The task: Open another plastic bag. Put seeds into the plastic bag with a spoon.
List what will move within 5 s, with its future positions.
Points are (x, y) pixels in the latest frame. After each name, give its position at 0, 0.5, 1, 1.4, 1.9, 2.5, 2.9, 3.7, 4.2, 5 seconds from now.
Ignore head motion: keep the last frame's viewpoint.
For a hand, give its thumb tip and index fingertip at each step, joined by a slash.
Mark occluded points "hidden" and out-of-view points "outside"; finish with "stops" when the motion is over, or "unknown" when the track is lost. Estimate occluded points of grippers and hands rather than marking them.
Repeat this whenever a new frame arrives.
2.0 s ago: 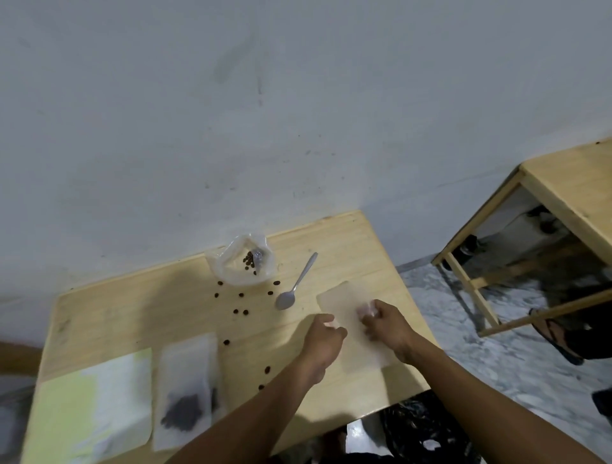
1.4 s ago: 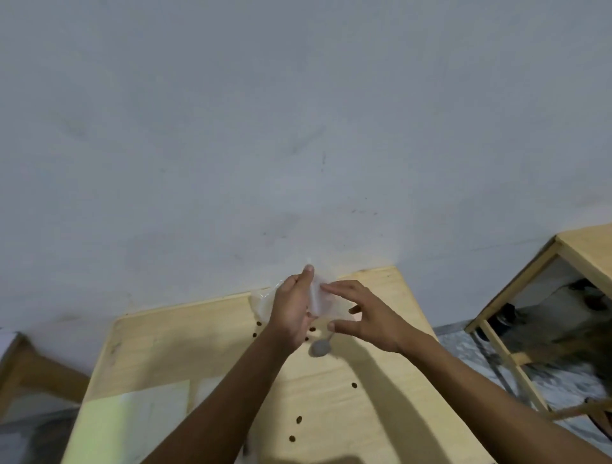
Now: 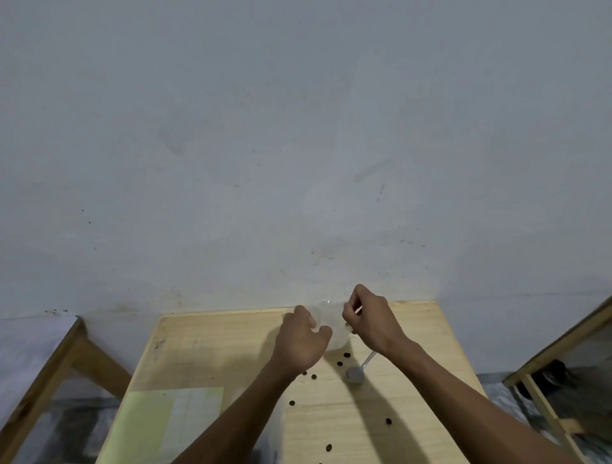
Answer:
clear zip bag: (330, 327) (334, 324) (333, 325) (315, 327) (310, 344) (323, 345) (323, 356) (327, 365) (323, 345) (318, 331)
metal spoon: (362, 366) (362, 366) (362, 366) (362, 366) (367, 369) (345, 335) (345, 332) (356, 331) (347, 323) (357, 313)
left hand: (324, 329)/(315, 327) (325, 322)/(323, 301) (335, 340)/(320, 315) (310, 341)/(302, 323) (307, 364)/(303, 347) (311, 360)/(312, 343) (310, 371)/(312, 354) (314, 377)/(317, 359) (315, 362)/(313, 345) (316, 347)/(311, 323)
right hand: (347, 305)/(354, 312) (352, 302)/(358, 310) (358, 308)/(366, 308) (374, 326)/(369, 326) (378, 358)/(377, 357) (367, 350)/(354, 339) (361, 336)/(360, 329) (371, 346)/(370, 336) (372, 333)/(362, 328) (388, 296)/(372, 303)

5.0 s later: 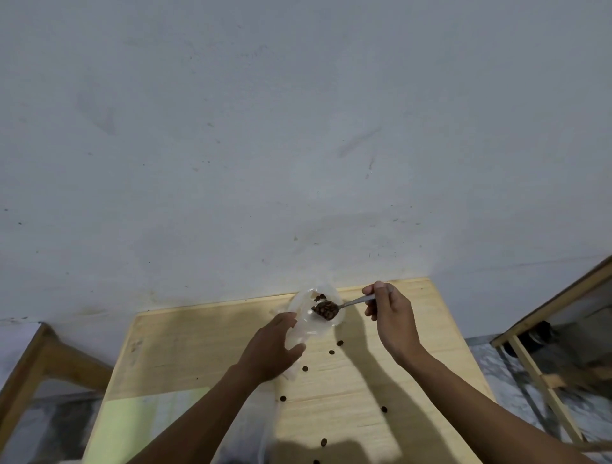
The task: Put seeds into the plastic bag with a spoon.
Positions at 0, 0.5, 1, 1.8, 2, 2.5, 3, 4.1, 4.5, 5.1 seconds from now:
clear zip bag: (306, 323) (306, 332) (314, 345) (312, 343) (307, 332) (309, 331) (311, 338) (322, 362) (326, 364) (326, 368)
metal spoon: (346, 304) (350, 307) (329, 320) (344, 311) (349, 318) (360, 307) (359, 312) (354, 299) (357, 296) (363, 300)
crumpled plastic supply bag: (320, 297) (320, 297) (320, 297) (320, 297) (320, 297) (320, 297) (320, 297) (330, 299) (332, 298) (337, 306)
left hand: (304, 342)/(297, 315) (301, 350)/(297, 322) (302, 359)/(303, 341) (302, 360)/(300, 331) (303, 350)/(297, 317) (306, 347)/(299, 319) (307, 361)/(299, 329) (313, 376)/(317, 346) (314, 379)/(313, 352) (314, 382)/(312, 348)
right hand: (380, 284)/(363, 293) (389, 296)/(374, 303) (352, 332)/(343, 323) (368, 324)/(361, 317) (382, 319)/(368, 319) (403, 292)/(385, 301) (396, 309)/(379, 311) (370, 316)/(363, 309) (376, 315)/(367, 307) (379, 318)/(370, 311)

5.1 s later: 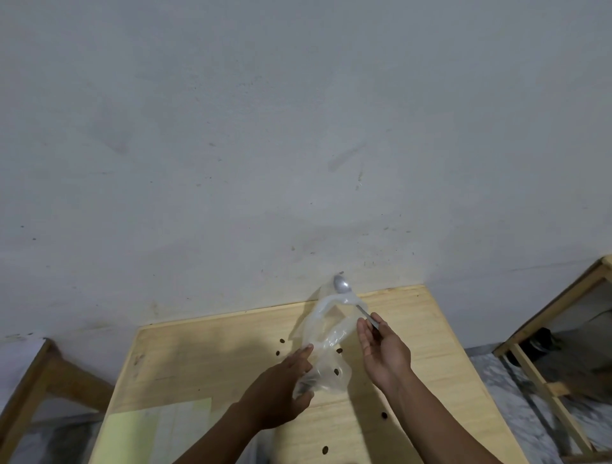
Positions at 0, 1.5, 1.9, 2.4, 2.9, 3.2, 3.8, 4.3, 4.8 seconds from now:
clear zip bag: (325, 373) (308, 361) (305, 355) (312, 356) (308, 349) (309, 347) (309, 367) stops
metal spoon: (359, 306) (335, 323) (346, 314) (345, 314) (336, 314) (345, 309) (352, 327) (350, 336) (343, 332)
crumpled plastic supply bag: (333, 310) (330, 324) (332, 323) (334, 318) (333, 315) (332, 316) (333, 333) stops
left hand: (314, 388)/(311, 354) (309, 375)/(305, 365) (306, 365)/(306, 358) (313, 368)/(307, 362) (307, 361)/(304, 358) (308, 358)/(304, 356) (309, 380)/(306, 369) (311, 388)/(315, 375) (310, 384)/(313, 365)
right hand: (375, 323)/(367, 317) (355, 349)/(340, 332) (367, 335)/(351, 320) (362, 343)/(346, 327) (359, 342)/(342, 326) (349, 324)/(342, 314) (364, 339)/(346, 330) (370, 349)/(355, 351) (354, 346)/(339, 336)

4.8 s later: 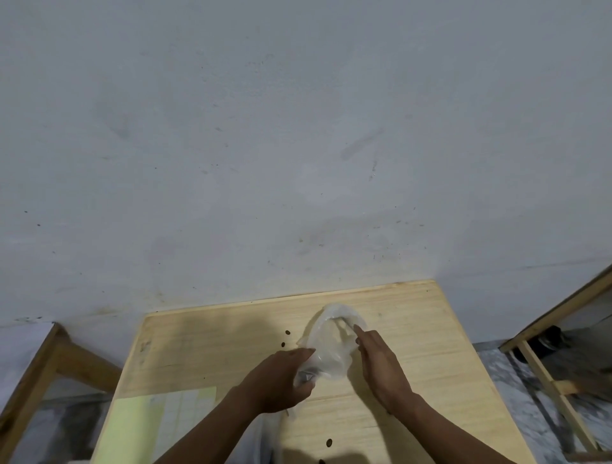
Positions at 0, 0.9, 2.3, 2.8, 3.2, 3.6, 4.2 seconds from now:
clear zip bag: (317, 365) (305, 357) (310, 361) (303, 348) (314, 345) (307, 346) (295, 352)
metal spoon: (351, 326) (352, 327) (340, 308) (353, 336) (370, 316) (361, 307) (381, 372)
crumpled plastic supply bag: (338, 327) (334, 328) (318, 305) (320, 313) stops
left hand: (316, 378)/(319, 359) (312, 365)/(306, 360) (308, 378)/(304, 338) (309, 364)/(295, 326) (314, 364)/(309, 353) (309, 363)/(300, 356) (302, 372)/(292, 355)
right hand: (361, 342)/(346, 330) (369, 333)/(356, 332) (362, 317)/(350, 316) (383, 329)/(366, 337) (406, 292)/(388, 310) (390, 286)/(376, 301) (412, 356)/(398, 377)

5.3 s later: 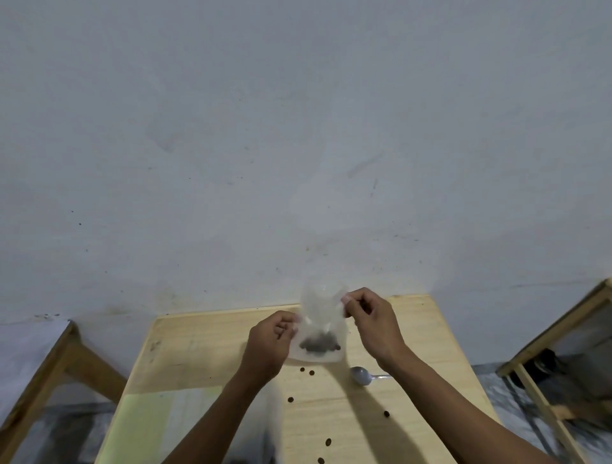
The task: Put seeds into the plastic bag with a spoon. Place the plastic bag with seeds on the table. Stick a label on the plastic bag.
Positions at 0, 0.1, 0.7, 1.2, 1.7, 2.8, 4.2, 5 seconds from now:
clear zip bag: (319, 330) (318, 325) (315, 335) (314, 336) (322, 325) outside (166, 414) (192, 379)
small white label: hidden hidden hidden hidden hidden hidden (170, 365) (195, 346)
left hand: (293, 328)/(300, 323) (287, 324)/(294, 321) (309, 306)/(303, 316) (310, 303)/(304, 314) (311, 292)/(309, 302) outside (157, 368)/(171, 363) (177, 346)/(183, 353)
right hand: (346, 298)/(345, 309) (350, 294)/(352, 307) (325, 306)/(329, 306) (325, 307)/(325, 305) (344, 294)/(350, 300) (146, 451)/(147, 444) (162, 366)/(168, 360) (207, 377)/(211, 347)

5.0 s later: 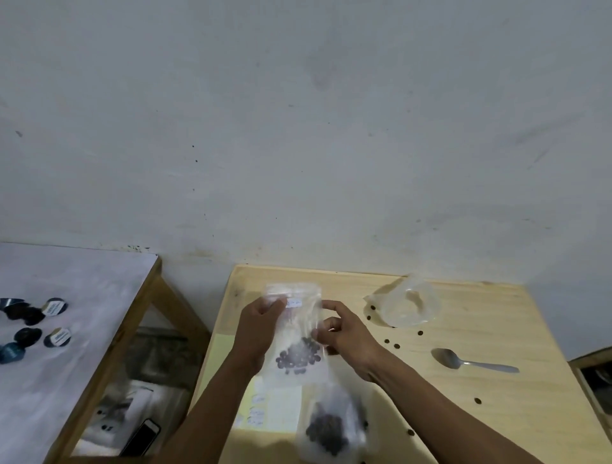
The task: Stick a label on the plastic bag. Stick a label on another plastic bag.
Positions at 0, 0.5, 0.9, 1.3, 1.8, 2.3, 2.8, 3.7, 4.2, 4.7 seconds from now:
clear zip bag: (295, 335) (297, 306) (296, 302) (294, 300) (294, 300) (294, 300) (294, 300) hidden hidden hidden
clear zip bag with seeds: (330, 421) (330, 421) (330, 421) (330, 421) (330, 410) (274, 411) (156, 458) (254, 342) (265, 337) (262, 330)
small white label: (295, 302) (297, 283) (294, 280) (294, 280) (294, 280) (294, 280) (294, 280) hidden hidden hidden
left hand: (282, 301)/(286, 308) (283, 307)/(277, 291) (275, 304)/(266, 292) (302, 357)/(301, 343) (314, 384)/(314, 373) (258, 369)/(258, 383) (121, 427)/(133, 435) (226, 308)/(231, 311) (241, 295)/(248, 299) (253, 301)/(255, 298)
right hand: (313, 336)/(315, 307) (311, 305)/(311, 288) (311, 301)/(321, 280) (346, 346)/(345, 336) (348, 383)/(350, 352) (299, 346)/(304, 363) (233, 415)/(233, 402) (254, 310)/(258, 311) (260, 302)/(265, 304) (258, 305)/(280, 286)

